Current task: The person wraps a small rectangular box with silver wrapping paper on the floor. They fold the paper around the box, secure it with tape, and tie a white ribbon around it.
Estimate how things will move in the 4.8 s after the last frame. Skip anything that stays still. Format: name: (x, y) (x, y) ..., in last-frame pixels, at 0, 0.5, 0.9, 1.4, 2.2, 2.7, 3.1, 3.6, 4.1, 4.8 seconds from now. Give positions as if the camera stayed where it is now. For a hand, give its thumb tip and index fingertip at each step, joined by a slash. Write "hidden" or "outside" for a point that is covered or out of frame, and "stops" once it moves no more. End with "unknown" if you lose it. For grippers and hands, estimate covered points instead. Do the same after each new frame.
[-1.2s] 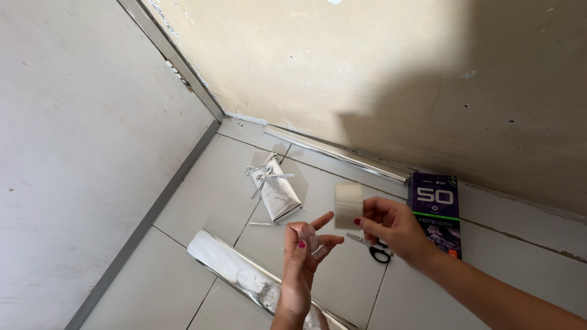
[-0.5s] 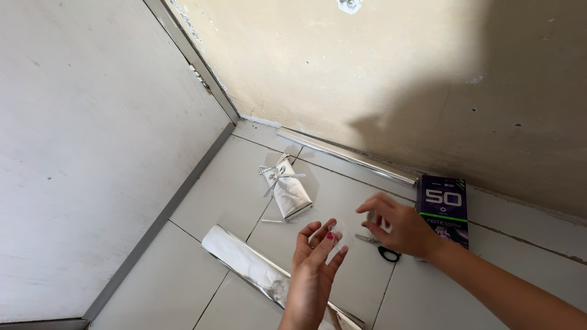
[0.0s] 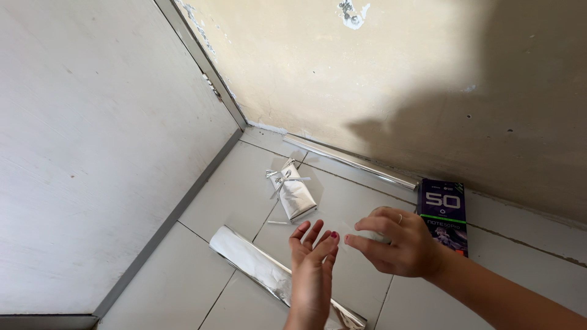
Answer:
long folded silver wrapping paper: (281, 281) (281, 281) (288, 265) (286, 264) (289, 259) (285, 256) (283, 255) (283, 269) stops
small piece of clear tape: (353, 231) (312, 210) hidden hidden hidden hidden hidden hidden hidden hidden
left hand: (329, 238)/(309, 222) (215, 277)/(218, 268) (280, 268)/(272, 267) (281, 271)/(276, 269) (275, 272)/(278, 266) (272, 268)/(275, 265) (270, 268)/(272, 264) (275, 281)/(277, 275) (278, 276)/(278, 277) (278, 267)/(275, 265)
right hand: (354, 240)/(349, 240) (330, 240)/(320, 213) (300, 264)/(297, 230) (304, 275)/(300, 241) (310, 274)/(305, 237) (297, 281)/(293, 240) (297, 278)/(293, 237) (303, 282)/(296, 238) (296, 272)/(291, 243) (291, 257)/(289, 254)

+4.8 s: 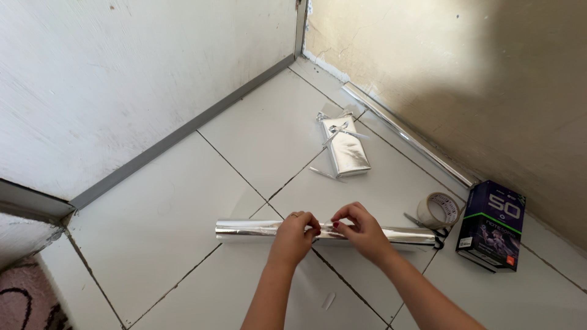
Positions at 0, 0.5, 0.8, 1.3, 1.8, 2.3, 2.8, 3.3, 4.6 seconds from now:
long folded silver wrapping paper: (325, 232) (322, 232) (321, 232) (322, 232) (322, 233) (325, 233) (332, 196) (404, 98) (433, 147)
left hand: (316, 230)/(314, 228) (314, 227)/(314, 224) (314, 227)/(314, 223) (323, 236)/(317, 225) (323, 235)/(319, 226) (324, 237)/(320, 225) (311, 181)/(264, 166) (388, 72)/(344, 14) (416, 12)/(407, 27)
right hand: (336, 225)/(334, 220) (326, 228)/(330, 228) (327, 230)/(329, 226) (325, 225)/(326, 215) (329, 227)/(326, 225) (338, 248)/(329, 228) (353, 214)/(350, 183) (450, 82)/(456, 26) (494, 52)/(475, 43)

